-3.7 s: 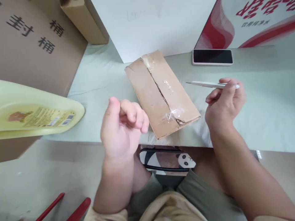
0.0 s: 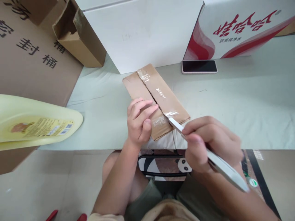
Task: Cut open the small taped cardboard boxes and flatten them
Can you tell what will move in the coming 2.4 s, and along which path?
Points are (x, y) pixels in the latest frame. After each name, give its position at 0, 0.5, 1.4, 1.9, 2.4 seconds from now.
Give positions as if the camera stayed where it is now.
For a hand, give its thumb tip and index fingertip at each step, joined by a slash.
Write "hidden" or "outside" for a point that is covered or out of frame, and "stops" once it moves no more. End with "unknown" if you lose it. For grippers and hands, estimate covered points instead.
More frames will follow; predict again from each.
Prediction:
white utility knife: (207, 152) (212, 149) (209, 108) (183, 96) (182, 96)
small taped cardboard box: (156, 101) (156, 101) (154, 97) (148, 94) (147, 92)
left hand: (148, 120)/(159, 108) (148, 120)/(160, 108) (164, 125)/(155, 111) (146, 120)/(126, 106) (119, 104)/(109, 100)
right hand: (189, 132)/(194, 150) (193, 126)/(196, 145) (195, 101)/(196, 105) (172, 113)/(174, 106) (173, 111)/(172, 111)

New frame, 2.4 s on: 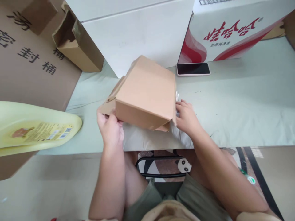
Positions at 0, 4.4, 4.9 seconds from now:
small taped cardboard box: (144, 95) (272, 26) (272, 26)
left hand: (117, 108)/(107, 104) (85, 108)/(93, 108) (52, 118)/(65, 118)
right hand: (169, 112)/(168, 112) (225, 62)/(227, 60) (84, 61)/(74, 51)

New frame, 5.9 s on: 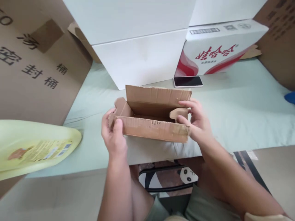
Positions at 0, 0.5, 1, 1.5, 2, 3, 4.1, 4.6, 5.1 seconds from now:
white utility knife: (176, 121) (176, 121) (176, 121) (176, 121) (176, 121) (176, 121) (179, 111) (181, 107) (202, 127)
small taped cardboard box: (151, 117) (151, 115) (154, 119) (152, 125) (141, 119) (153, 116) (149, 129) (162, 133) (168, 136)
left hand: (119, 119)/(113, 111) (118, 126)/(115, 111) (120, 130)/(108, 126) (125, 121)/(129, 115) (106, 122)/(109, 115) unknown
right hand: (177, 116)/(177, 106) (176, 121)/(169, 121) (176, 120)/(180, 103) (177, 126)/(168, 121) (183, 109)/(174, 105) (172, 128)/(164, 119) (177, 118)/(178, 109) (186, 108)/(184, 103) (192, 135)/(193, 135)

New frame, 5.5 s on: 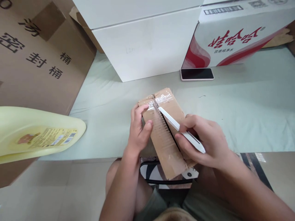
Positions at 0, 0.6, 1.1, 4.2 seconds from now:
small taped cardboard box: (166, 132) (167, 132) (167, 132) (151, 122)
left hand: (151, 121)/(148, 106) (152, 120)/(148, 104) (152, 120)/(148, 104) (101, 113)/(109, 101)
right hand: (178, 134)/(182, 138) (178, 130)/(168, 124) (171, 130)/(165, 122) (181, 145)/(166, 122)

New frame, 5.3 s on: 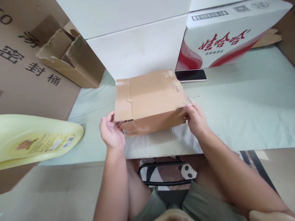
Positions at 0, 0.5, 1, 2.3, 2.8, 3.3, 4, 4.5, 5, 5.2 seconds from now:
small taped cardboard box: (151, 101) (148, 113) (143, 119) (135, 90) outside (293, 38) (267, 42) stops
small taped cardboard box: (71, 61) (71, 61) (71, 61) (71, 61) (71, 61) (71, 61) (71, 61) (71, 61) (1, 72) (6, 92)
right hand: (183, 104)/(176, 104) (190, 104)/(184, 101) (189, 104)/(186, 107) (175, 113)/(175, 118) outside unknown

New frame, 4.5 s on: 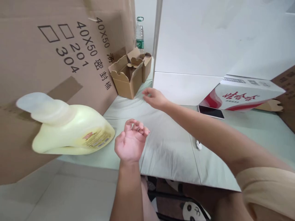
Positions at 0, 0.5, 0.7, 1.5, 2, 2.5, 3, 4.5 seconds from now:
small taped cardboard box: (127, 77) (128, 78) (136, 93) (185, 133) (182, 138) (184, 140) (175, 127) (181, 150)
left hand: (123, 131)/(135, 124) (129, 126)/(139, 123) (125, 126)/(129, 124) (163, 121)/(162, 121) (166, 121)/(157, 114) (162, 124)/(167, 121) (146, 118)/(151, 120) (172, 130)/(164, 120)
right hand: (144, 98)/(141, 95) (131, 91)/(130, 87) (146, 100)/(144, 100) (208, 142)/(227, 126) (210, 151)/(202, 145) (213, 152)/(202, 143) (215, 149)/(195, 140) (199, 140)/(193, 131)

